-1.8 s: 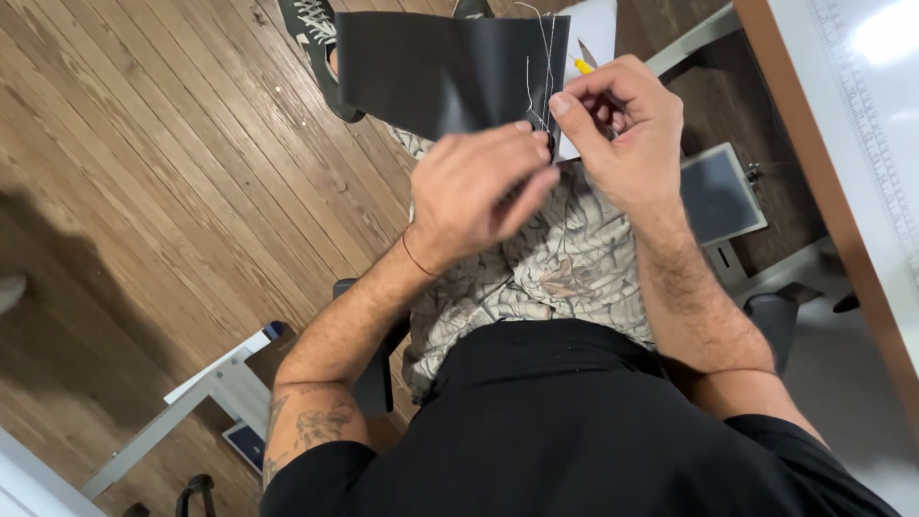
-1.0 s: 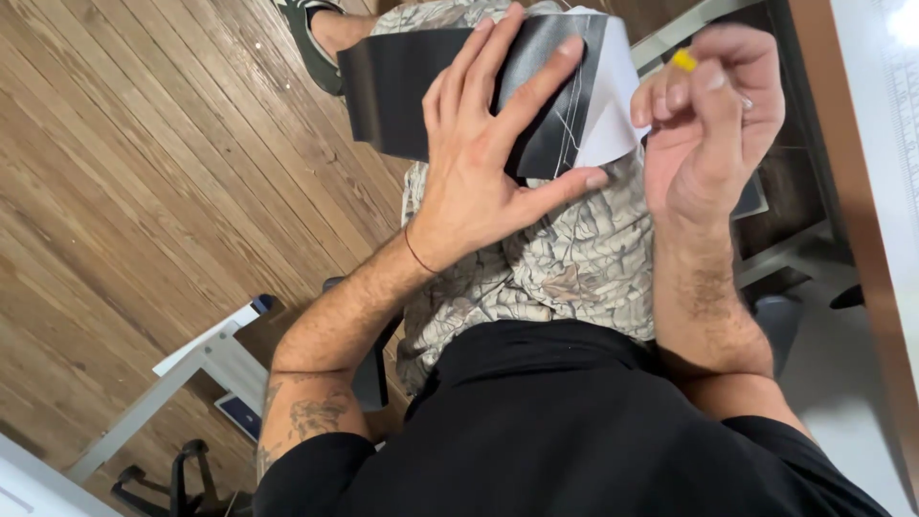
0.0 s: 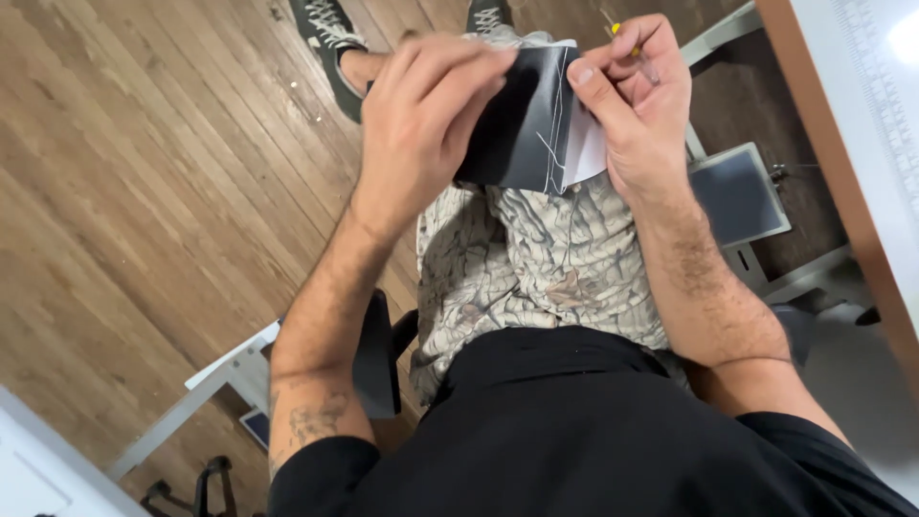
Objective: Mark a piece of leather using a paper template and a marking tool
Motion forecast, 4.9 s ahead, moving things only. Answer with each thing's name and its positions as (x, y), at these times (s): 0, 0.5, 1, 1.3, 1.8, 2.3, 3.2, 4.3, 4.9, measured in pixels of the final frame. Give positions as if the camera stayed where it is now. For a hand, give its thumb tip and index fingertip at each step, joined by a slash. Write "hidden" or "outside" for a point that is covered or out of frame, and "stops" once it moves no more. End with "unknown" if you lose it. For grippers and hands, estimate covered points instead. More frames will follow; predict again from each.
black leather piece with white sheet stitched on: (514, 121) (512, 125) (502, 136) (509, 137) (486, 116) (479, 117) (498, 118) stops
yellow-handled seam ripper: (626, 40) (615, 36) (609, 41) (616, 33) (631, 28) (637, 50) (614, 141) (592, 137) (667, 126)
left hand: (498, 80)/(506, 53) (503, 77)/(500, 74) (520, 58)/(522, 53) (487, 122)/(497, 141) (249, 231)/(230, 171) (578, 160)/(580, 100) (585, 162)/(564, 81) (586, 157)/(558, 81) (546, 161)/(541, 87)
right hand: (576, 66)/(620, 55) (562, 68)/(604, 54) (551, 79)/(593, 57) (560, 68)/(602, 55) (575, 58)/(621, 49) (589, 61)/(619, 51) (624, 133)/(618, 136) (595, 123)/(589, 131) (695, 108)/(673, 122)

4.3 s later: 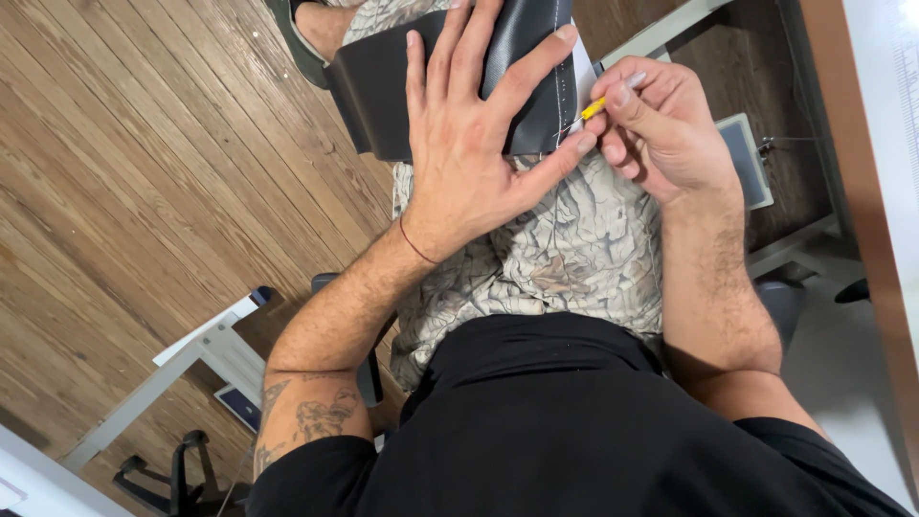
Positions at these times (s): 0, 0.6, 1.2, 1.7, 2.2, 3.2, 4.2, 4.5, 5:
yellow-handled seam ripper: (599, 103) (687, 93) (648, 81) (633, 78) (631, 79) (621, 85) (635, 83) (622, 90) (635, 86)
left hand: (594, 127)/(568, 34) (551, 131)/(549, 41) (566, 124)/(577, 103) (567, 126)/(576, 100) (565, 126)/(575, 98) (554, 128)/(576, 92) (556, 126)/(581, 83) stops
right hand: (603, 87)/(595, 96) (723, 72)/(695, 88) (682, 48)/(663, 59) (663, 42)/(648, 55) (658, 42)/(644, 59) (637, 52)/(629, 69) (669, 47)/(644, 73) (650, 56)/(631, 76) (673, 53)/(649, 70)

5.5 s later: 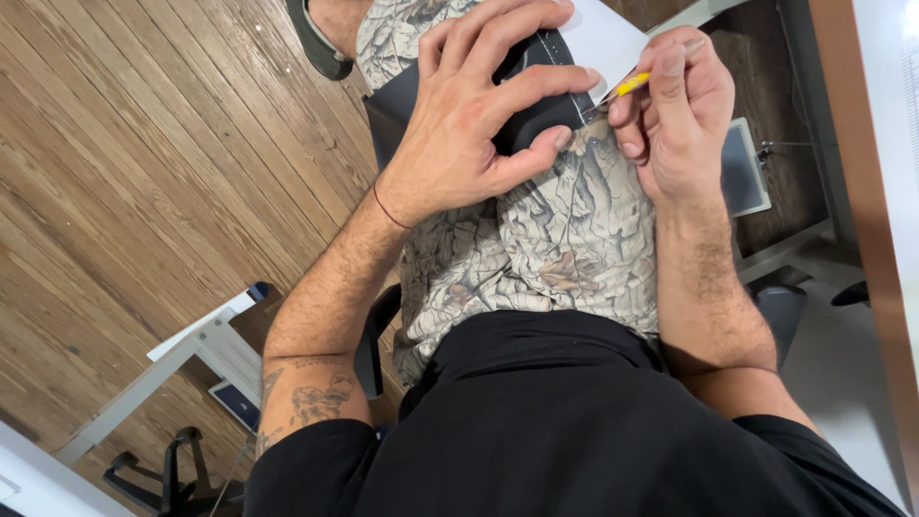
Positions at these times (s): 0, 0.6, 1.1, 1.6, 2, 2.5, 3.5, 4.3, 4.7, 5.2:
black leather piece with white sheet stitched on: (517, 80) (519, 82) (518, 79) (514, 81) (515, 81) (516, 82) (510, 94) stops
yellow-handled seam ripper: (638, 80) (610, 118) (640, 80) (639, 79) (638, 79) (618, 88) (633, 81) (630, 75) (633, 76) (599, 92)
left hand: (566, 126)/(589, 80) (567, 127)/(590, 81) (563, 127)/(589, 79) (561, 127)/(588, 80) (563, 125)/(588, 80) (561, 129)/(591, 84) (564, 124)/(573, 60) stops
right hand: (673, 48)/(646, 65) (627, 89)/(607, 107) (676, 50)/(650, 69) (674, 48)/(648, 67) (672, 47)/(646, 69) (634, 58)/(614, 81) (673, 49)/(644, 67) (667, 39)/(635, 66) (674, 45)/(650, 61) (621, 54)/(606, 80)

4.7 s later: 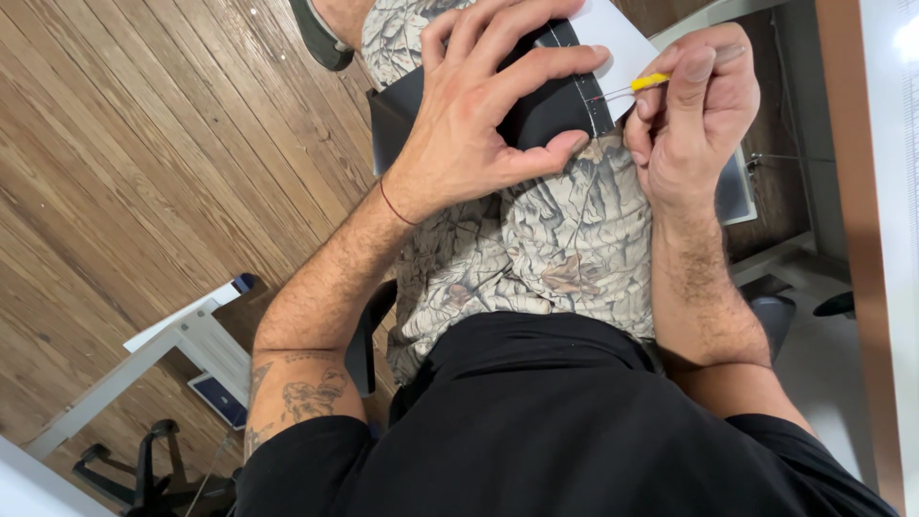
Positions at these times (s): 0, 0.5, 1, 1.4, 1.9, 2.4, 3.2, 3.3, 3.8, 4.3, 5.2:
black leather piece with white sheet stitched on: (531, 95) (529, 98) (531, 98) (530, 99) (528, 99) (527, 98) (528, 98) (527, 97) (531, 111) (538, 115) (542, 113)
yellow-handled seam ripper: (653, 80) (617, 95) (654, 76) (649, 67) (617, 89) (649, 68) (645, 67) (633, 70) (830, 78) (648, 63) (660, 64)
left hand: (590, 131)/(598, 60) (590, 131)/(597, 65) (592, 133)/(600, 61) (591, 133)/(599, 61) (591, 135)/(598, 66) (590, 135)/(589, 30) (590, 136)/(588, 31) (589, 138)/(591, 31) (596, 159)/(553, 41) (602, 123)/(567, 40) (614, 128)/(569, 41)
right hand: (699, 52)/(670, 67) (643, 58)/(624, 84) (698, 48)/(670, 65) (690, 32)/(656, 57) (638, 51)/(618, 79) (693, 37)/(663, 59) (684, 35)/(659, 59) (667, 33)/(640, 59) outside/(846, 62) (681, 33)/(645, 55) (702, 27)/(661, 58)

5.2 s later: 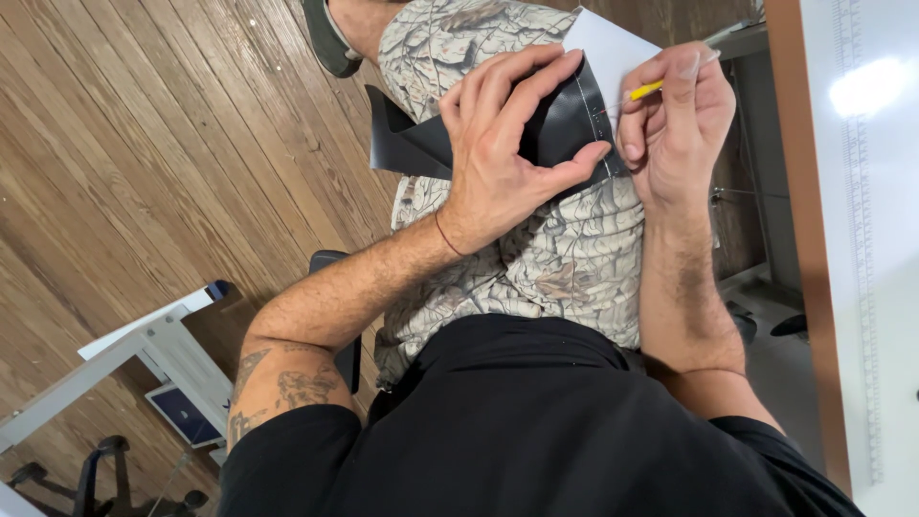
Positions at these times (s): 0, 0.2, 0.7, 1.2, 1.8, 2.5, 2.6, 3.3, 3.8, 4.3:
black leather piece with white sheet stitched on: (546, 124) (547, 124) (547, 126) (547, 124) (544, 122) (546, 125) (548, 124) (546, 126) (539, 128) (523, 131)
yellow-handled seam ripper: (650, 88) (650, 93) (648, 85) (648, 90) (672, 80) (642, 78) (636, 78) (654, 72) (628, 74) (649, 56)
left hand: (609, 141)/(574, 61) (609, 140)/(575, 62) (609, 145)/(573, 61) (610, 142)/(574, 62) (612, 151)/(565, 52) (613, 153)/(572, 58) (615, 152)/(571, 57) (612, 154)/(577, 61) (611, 155)/(568, 52) (563, 111)/(551, 70)
right hand: (689, 57)/(651, 83) (687, 64)/(651, 85) (688, 56)/(648, 79) (688, 65)/(651, 82) (729, 58)/(681, 72) (683, 40)/(644, 69) (674, 36)/(634, 71) (704, 52)/(666, 64) (664, 40)/(625, 69) (706, 26)/(660, 43)

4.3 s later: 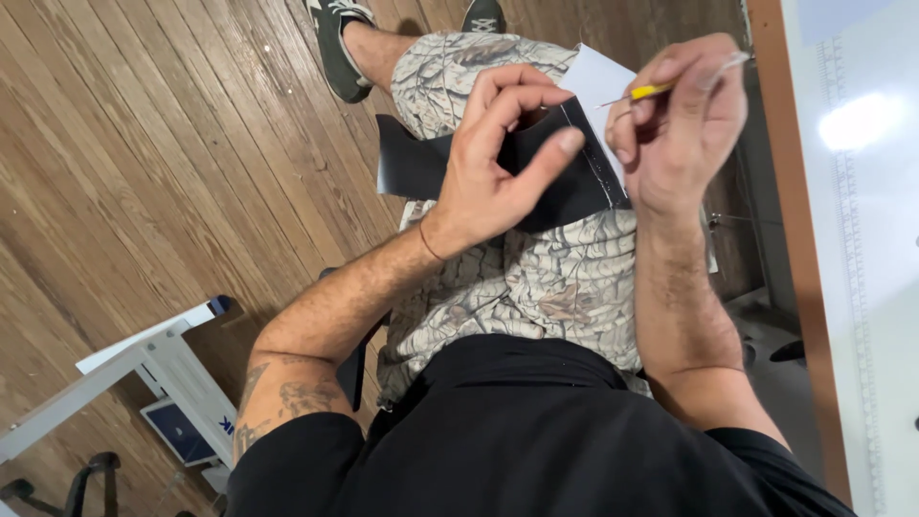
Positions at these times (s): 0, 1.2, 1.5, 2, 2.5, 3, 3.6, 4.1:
yellow-handled seam ripper: (655, 89) (630, 85) (633, 91) (616, 87) (631, 89) (629, 91) (635, 93) (635, 95)
left hand: (573, 138)/(562, 100) (549, 114)/(569, 100) (549, 111)/(570, 98) (556, 116)/(570, 109) stops
right hand: (708, 65)/(664, 78) (667, 54)/(631, 77) (674, 68)/(636, 82) (647, 47)/(613, 81) (678, 62)/(633, 77) (675, 58)/(633, 80) (687, 71)/(642, 81) (682, 68)/(640, 84)

